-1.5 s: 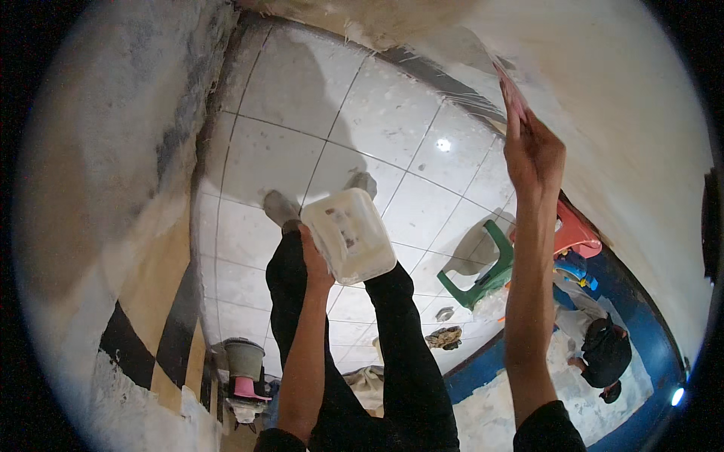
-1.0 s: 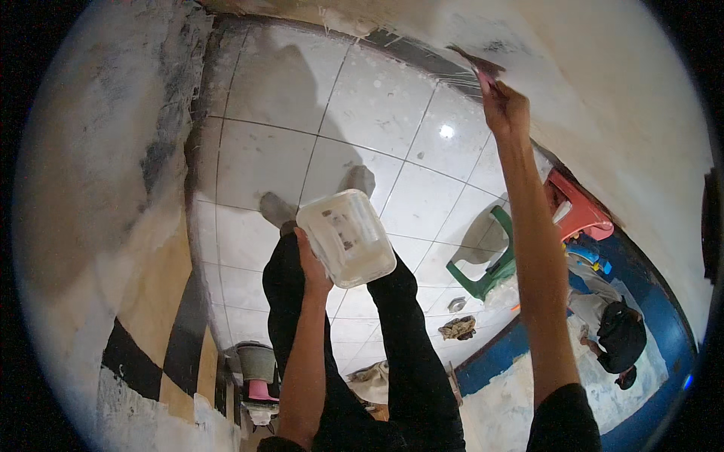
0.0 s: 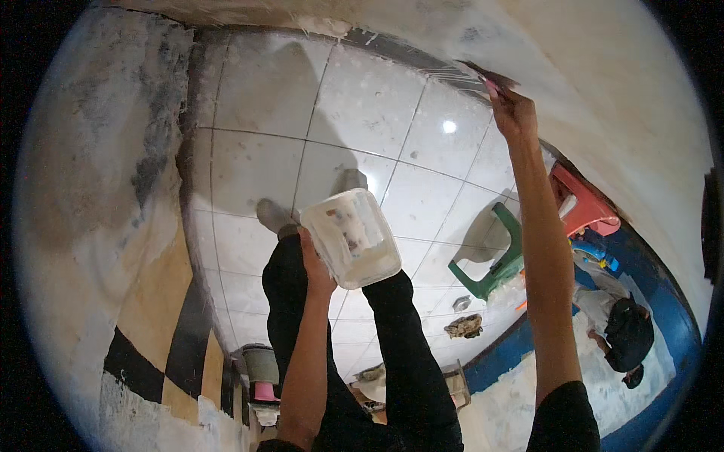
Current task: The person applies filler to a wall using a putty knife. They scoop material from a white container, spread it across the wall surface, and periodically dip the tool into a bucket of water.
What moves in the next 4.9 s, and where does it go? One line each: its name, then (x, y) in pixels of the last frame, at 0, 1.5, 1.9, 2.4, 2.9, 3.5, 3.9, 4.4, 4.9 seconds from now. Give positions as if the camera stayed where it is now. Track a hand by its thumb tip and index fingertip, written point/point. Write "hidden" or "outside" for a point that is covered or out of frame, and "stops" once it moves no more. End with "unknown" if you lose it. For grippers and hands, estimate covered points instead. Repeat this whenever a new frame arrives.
white plastic container: (351, 238) (338, 233) (321, 271) (372, 380) outside outside outside outside (590, 422)
red putty knife: (485, 78) (448, 48) (499, 169) (397, 427) outside outside hidden outside outside
left hand: (294, 233)/(323, 215) (278, 234)/(305, 212) (258, 266)/(294, 240) (279, 377)/(325, 332) outside outside unknown
right hand: (497, 89)/(493, 78) (456, 70)/(448, 56) (520, 213)/(528, 175) (448, 432)/(462, 427) unknown

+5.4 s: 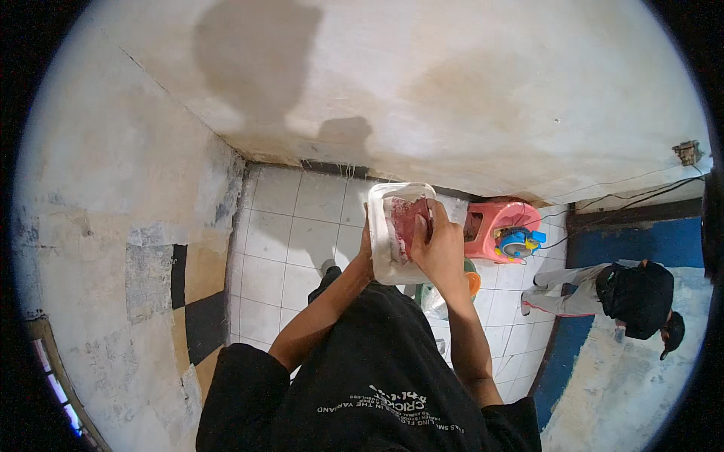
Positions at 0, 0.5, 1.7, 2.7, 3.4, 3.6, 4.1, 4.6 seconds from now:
white plastic container: (400, 232) (377, 228) (364, 236) (362, 246) (368, 252) (375, 261) (413, 295) (449, 311)
red putty knife: (407, 225) (366, 225) (369, 242) (363, 234) (360, 249) (371, 255) (424, 299) (456, 309)
left hand: (369, 205)/(409, 203) (345, 204)/(382, 205) (329, 209)/(372, 208) (337, 220)/(375, 215) (339, 222)/(378, 223) (356, 236)/(384, 235) (384, 267)/(415, 277) (433, 300)/(443, 299)
right hand: (424, 220)/(429, 206) (378, 229)/(384, 214) (381, 252)/(383, 230) (364, 238)/(373, 222) (368, 250)/(374, 234) (385, 263)/(393, 245) (438, 311)/(446, 305) (492, 328)/(494, 324)

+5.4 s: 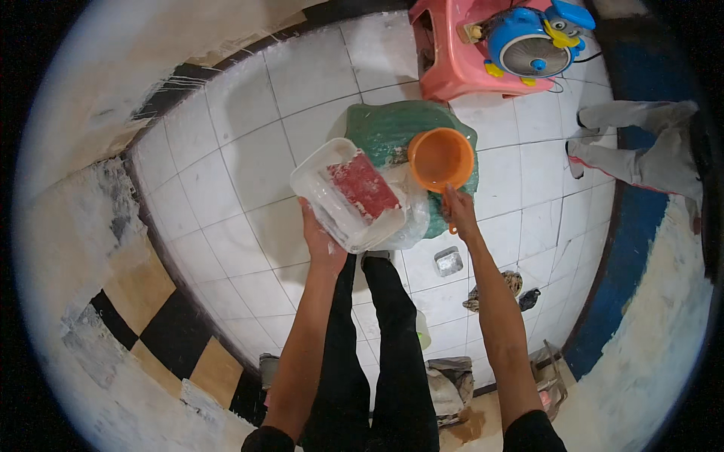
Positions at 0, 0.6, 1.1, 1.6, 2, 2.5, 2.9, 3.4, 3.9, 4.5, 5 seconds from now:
white plastic container: (346, 195) (370, 183) (368, 181) (362, 180) (371, 186) (370, 185) (363, 180) (365, 188) (367, 195) (386, 209) (346, 233)
red putty knife: (360, 188) (386, 177) (384, 175) (379, 173) (385, 180) (384, 178) (377, 174) (380, 181) (383, 190) (399, 203) (361, 231)
orange water dipper: (441, 159) (474, 169) (457, 175) (453, 164) (448, 148) (441, 140) (448, 159) (454, 171) (453, 177) (468, 193) (469, 161)
left hand: (298, 202)/(322, 182) (311, 185)/(347, 171) (306, 179)/(347, 165) (299, 178)/(342, 165) (308, 180)/(350, 170) (309, 181)/(348, 171) (299, 178)/(341, 166) (304, 185)/(338, 169) (306, 197)/(339, 176) (325, 207)/(353, 190) (291, 227)/(322, 212)
right hand: (450, 185)/(444, 203) (476, 226)/(472, 244) (466, 234)/(469, 255) (464, 226)/(464, 245) (454, 217)/(457, 218) (450, 205)/(452, 226) (453, 223)/(454, 237) (454, 234)/(454, 243) (448, 237)/(450, 255) (460, 254)/(459, 271) (480, 191)/(470, 214)

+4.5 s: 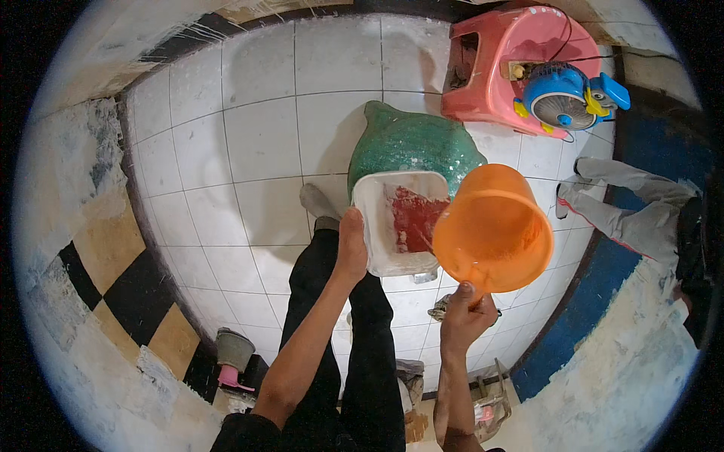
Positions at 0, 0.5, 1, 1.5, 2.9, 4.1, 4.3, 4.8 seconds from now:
white plastic container: (402, 223) (353, 235) (348, 248) (377, 272) outside (97, 418) hidden hidden
red putty knife: (415, 219) (369, 236) (363, 248) (398, 272) hidden hidden hidden hidden
orange water dipper: (492, 232) (480, 191) (454, 187) (461, 188) stops
left hand: (346, 210)/(369, 194) (299, 219)/(331, 209) (295, 233)/(327, 221) (306, 259)/(350, 238) outside (62, 375)/(72, 375) unknown
right hand: (470, 281)/(461, 294) (483, 220)/(468, 238) (461, 212)/(449, 231) (471, 306)/(489, 280) unknown

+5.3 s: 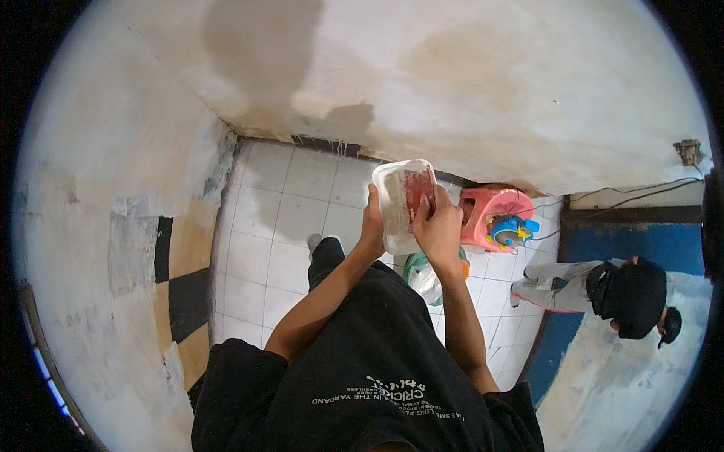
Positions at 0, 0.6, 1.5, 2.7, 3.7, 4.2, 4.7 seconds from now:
white plastic container: (404, 206) (379, 187) (352, 191) (351, 191) (345, 190) stops
red putty knife: (417, 192) (376, 177) (361, 183) (340, 180) stops
left hand: (369, 186)/(404, 186) (345, 164)/(381, 166) (318, 167)/(356, 171) (316, 168)/(351, 169) (311, 168)/(347, 171) (313, 169)/(349, 170) (308, 167)/(344, 170)
right hand: (421, 200)/(424, 196) (382, 188)/(385, 185) (367, 193)/(371, 192) (351, 188)/(353, 185) stops

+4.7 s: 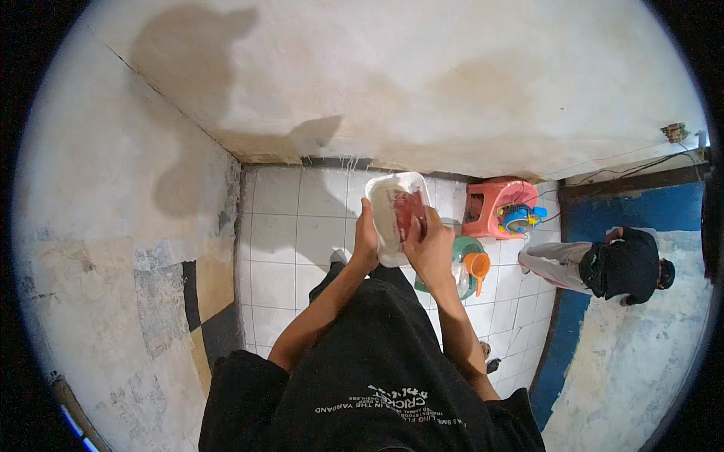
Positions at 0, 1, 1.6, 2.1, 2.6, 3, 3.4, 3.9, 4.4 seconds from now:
white plastic container: (398, 217) (388, 214) (389, 216) (386, 205) (375, 179) (377, 161) (368, 163) (336, 168) (314, 168)
red putty knife: (408, 212) (396, 203) (398, 207) (386, 197) (379, 163) (377, 149) (368, 149) (332, 156) (302, 158)
left hand: (362, 201)/(394, 198) (353, 199)/(385, 194) (353, 201)/(384, 196) (349, 192)/(381, 187) (336, 167)/(367, 162) (341, 151)/(371, 147) (332, 147)/(366, 145) (300, 156)/(330, 152) (276, 156)/(303, 151)
right hand: (415, 219)/(418, 217) (402, 213)/(406, 207) (404, 216)/(408, 213) (395, 207)/(398, 202) (386, 172)/(389, 167) (390, 157)/(391, 152) (378, 156)/(382, 150) (340, 166)/(343, 160) (313, 162)/(316, 157)

